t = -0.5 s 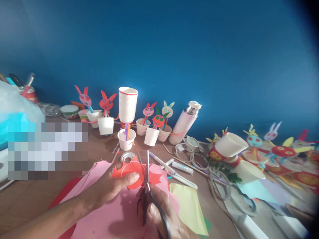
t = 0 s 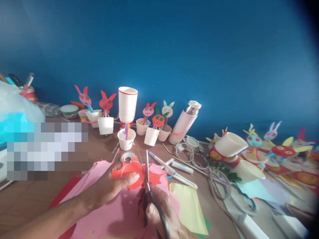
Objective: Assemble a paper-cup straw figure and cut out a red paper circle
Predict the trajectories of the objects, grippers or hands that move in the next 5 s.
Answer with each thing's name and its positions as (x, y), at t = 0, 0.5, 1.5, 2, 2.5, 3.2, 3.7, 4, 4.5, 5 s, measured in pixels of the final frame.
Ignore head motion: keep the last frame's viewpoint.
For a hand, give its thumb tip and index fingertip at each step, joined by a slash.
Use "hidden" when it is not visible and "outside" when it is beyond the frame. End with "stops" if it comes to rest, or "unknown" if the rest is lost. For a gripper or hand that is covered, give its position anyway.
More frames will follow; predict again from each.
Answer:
red paper circle cutout: (133, 175) (133, 175) (132, 176) (131, 176) (130, 178) (128, 178) (129, 176) (128, 176) stops
left hand: (139, 173)/(140, 176) (140, 173)/(141, 176) (139, 175)/(139, 180) (137, 174)/(139, 169) (136, 177)/(137, 172) (134, 180)/(133, 176) (141, 169)/(140, 170) unknown
right hand: (150, 209)/(141, 205) (150, 210)/(142, 207) (148, 209)/(139, 205) (148, 209)/(141, 205) (147, 212)/(137, 204) (147, 211)/(138, 207) (147, 211)/(141, 203) (143, 220)/(140, 208) (143, 216)/(141, 210) (144, 216)/(141, 213)

